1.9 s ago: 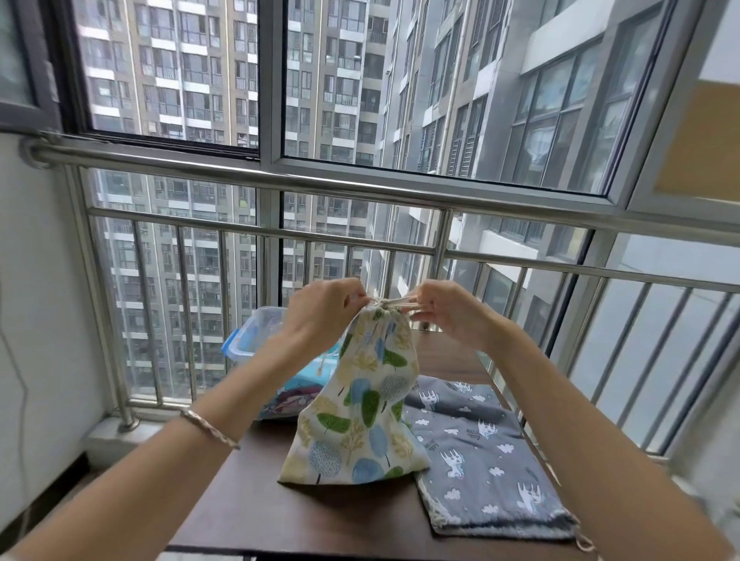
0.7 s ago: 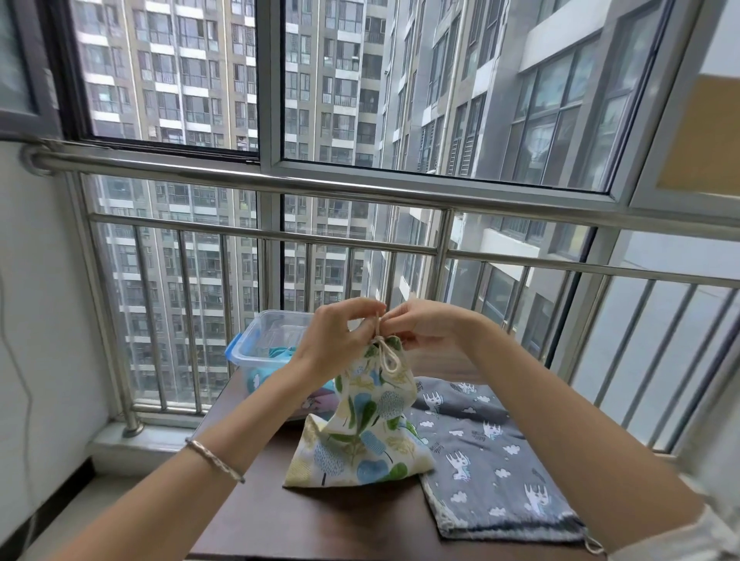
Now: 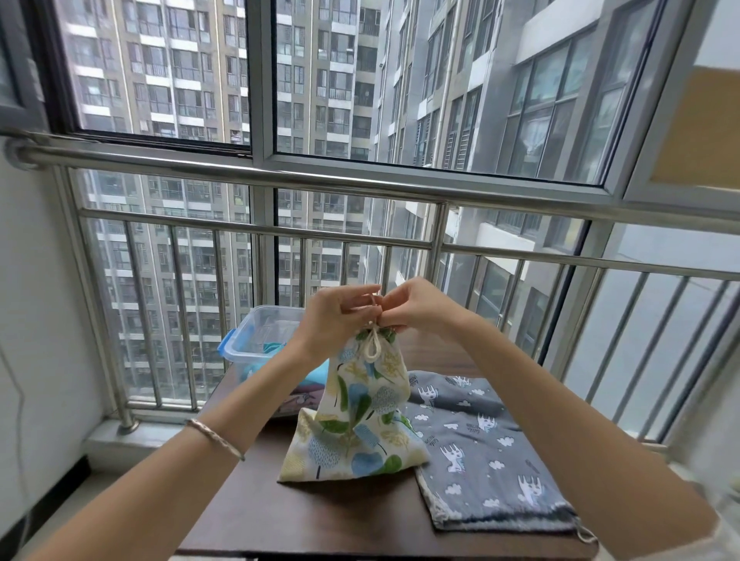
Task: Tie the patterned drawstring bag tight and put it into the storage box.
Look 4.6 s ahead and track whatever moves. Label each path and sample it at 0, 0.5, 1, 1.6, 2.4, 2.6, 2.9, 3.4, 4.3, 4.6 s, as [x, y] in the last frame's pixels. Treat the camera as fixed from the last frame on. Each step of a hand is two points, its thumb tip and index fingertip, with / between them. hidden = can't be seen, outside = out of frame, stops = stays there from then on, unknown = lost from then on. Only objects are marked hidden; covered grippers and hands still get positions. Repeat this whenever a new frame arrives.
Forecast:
cream leaf-patterned drawstring bag: [360, 414] [362, 415] [361, 413] [363, 413] [357, 336] [343, 281] [326, 301] [320, 344] [313, 354] [317, 356]
left hand: [378, 315]/[377, 287] [381, 319]/[379, 301] [381, 315]/[378, 321] [375, 313]/[379, 321] [364, 383]/[370, 396] [345, 337]/[359, 345] [281, 305]/[297, 295] [292, 353]/[282, 343] [282, 353]/[292, 348] [325, 320]/[331, 311]
right hand: [377, 321]/[373, 322] [377, 317]/[374, 308] [388, 321]/[390, 318] [388, 308]/[387, 318] [369, 219]/[363, 214] [376, 176]/[373, 155] [410, 285]/[406, 280] [373, 333]/[382, 332] [353, 370]/[333, 360] [362, 320]/[345, 315]

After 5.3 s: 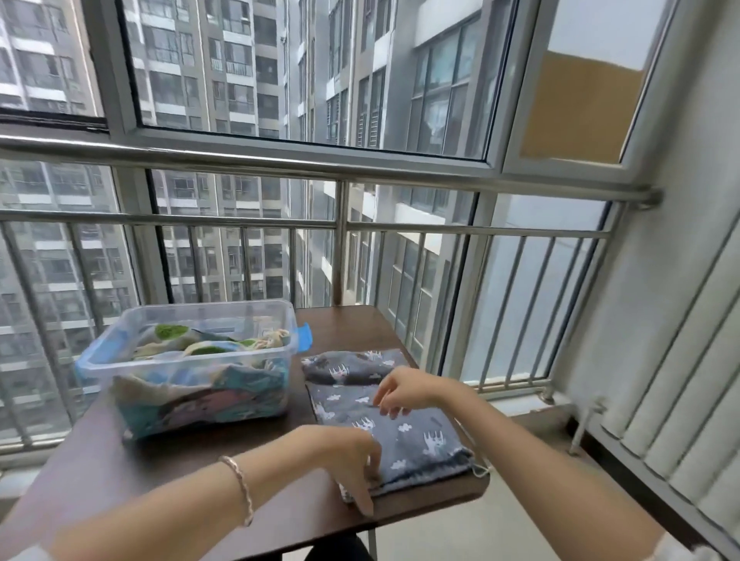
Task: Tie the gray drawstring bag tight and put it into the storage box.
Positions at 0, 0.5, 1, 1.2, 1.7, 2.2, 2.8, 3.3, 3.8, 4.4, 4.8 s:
gray unicorn-print drawstring bag: [387, 426] [392, 410] [352, 333] [310, 318] [264, 372] [274, 390] [268, 400] [268, 399] [272, 394] [278, 400] [278, 395]
left hand: [372, 510]/[372, 473] [344, 374]/[349, 379] [308, 260]/[298, 276] [238, 205]/[239, 224] [184, 272]/[177, 292] [200, 233]/[227, 240] [260, 187]/[270, 200] [272, 265]/[269, 271] [256, 269]/[253, 275] [260, 296]/[279, 304] [252, 271]/[261, 270]
right hand: [388, 407]/[375, 409] [370, 424]/[374, 397] [381, 260]/[369, 261] [374, 224]/[358, 227] [317, 271]/[356, 292] [334, 243]/[312, 248] [230, 269]/[236, 316] [226, 296]/[240, 318] [264, 263]/[254, 275] [267, 264]/[259, 278] [274, 259]/[269, 272]

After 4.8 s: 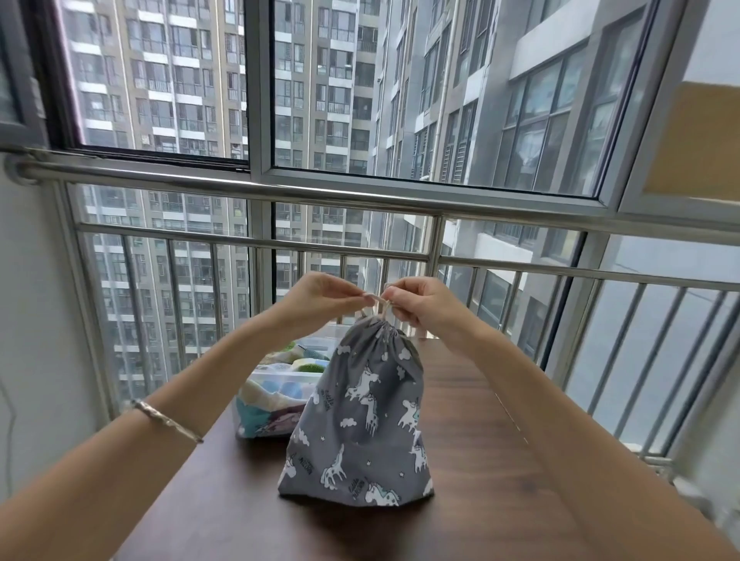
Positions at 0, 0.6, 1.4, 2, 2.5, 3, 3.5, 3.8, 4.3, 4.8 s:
left hand: [368, 304]/[374, 303] [398, 315]/[392, 331] [379, 316]/[373, 326] [377, 329]/[375, 338] [367, 318]/[367, 328] [358, 295]/[357, 291] [371, 323]/[375, 317] [383, 317]/[386, 318] [382, 311]/[379, 322] [383, 318]/[376, 332]
right hand: [386, 294]/[381, 305] [377, 297]/[369, 307] [375, 321]/[381, 322] [416, 239]/[393, 268] [377, 287]/[365, 291] [356, 323]/[356, 331] [393, 302]/[388, 320] [379, 302]/[377, 314] [383, 317]/[376, 311] [381, 321]/[372, 313]

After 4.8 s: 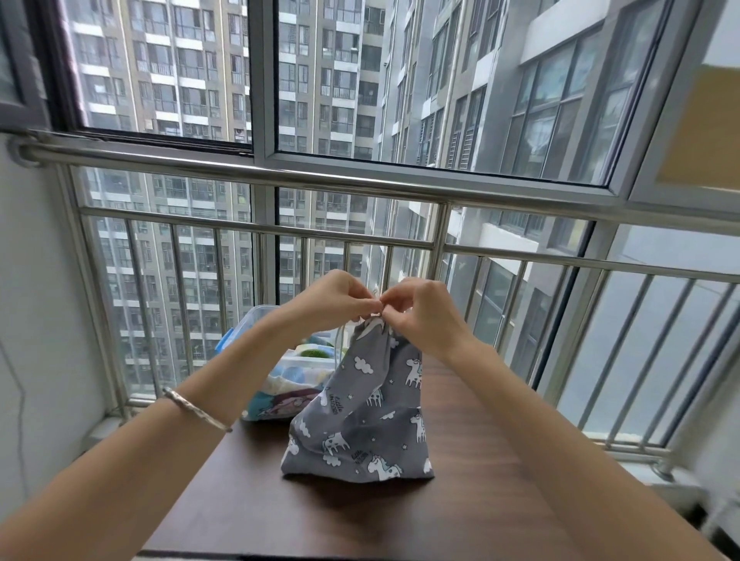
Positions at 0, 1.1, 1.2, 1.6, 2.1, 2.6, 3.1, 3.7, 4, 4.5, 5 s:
gray unicorn-print drawstring bag: [365, 407] [363, 399] [364, 402] [367, 399] [364, 408] [366, 409] [365, 411] [365, 404] [366, 402] [368, 404] [384, 373]
left hand: [386, 303]/[379, 318] [377, 289]/[372, 303] [378, 291]/[371, 307] [369, 294]/[366, 293] [374, 305]/[374, 301] [386, 308]/[386, 302] [375, 324]/[365, 303] [383, 301]/[378, 318] [381, 304]/[383, 316] [368, 305]/[367, 318] [388, 339]/[388, 359]
right hand: [384, 306]/[376, 299] [370, 293]/[380, 293] [370, 283]/[374, 303] [399, 288]/[400, 296] [378, 329]/[381, 334] [387, 320]/[379, 319] [373, 321]/[369, 321] [383, 309]/[378, 314] [371, 301]/[381, 305] [419, 299]/[414, 305] [395, 280]/[390, 273]

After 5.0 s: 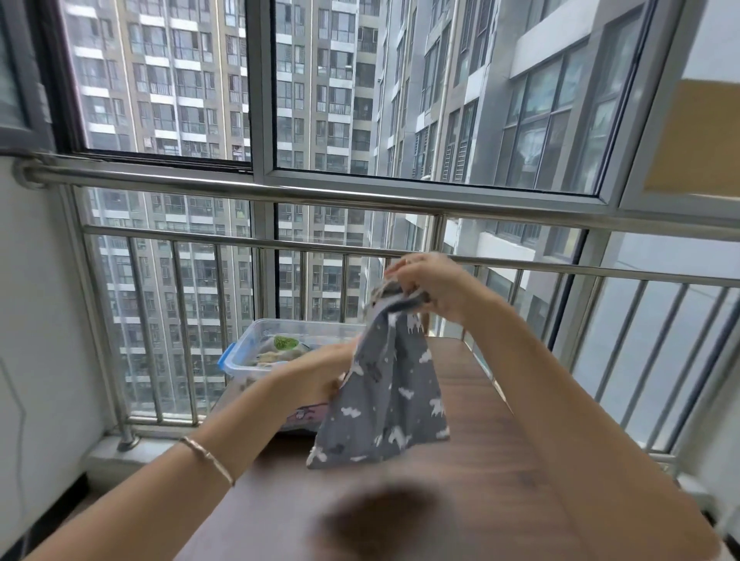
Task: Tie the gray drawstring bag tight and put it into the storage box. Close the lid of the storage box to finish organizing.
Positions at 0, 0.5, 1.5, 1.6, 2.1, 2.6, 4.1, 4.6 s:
gray unicorn-print drawstring bag: [383, 384] [376, 286] [308, 361] [309, 365] [313, 379] stops
clear box lid with blue handle: hidden hidden [316, 327] [316, 327] [316, 327] [316, 327] [325, 290] [323, 347]
left hand: [386, 350]/[387, 370] [355, 334]/[370, 342] [257, 370]/[292, 343] [258, 375]/[289, 348] [267, 377]/[296, 350] [299, 308]/[297, 308] [239, 265]/[254, 282] [248, 344]/[248, 345]
right hand: [392, 292]/[387, 286] [422, 221]/[405, 195] [363, 356]/[337, 351] [361, 362]/[346, 362] [358, 373]/[348, 373] [361, 314]/[352, 301] [400, 285]/[390, 298] [387, 354]/[395, 343]

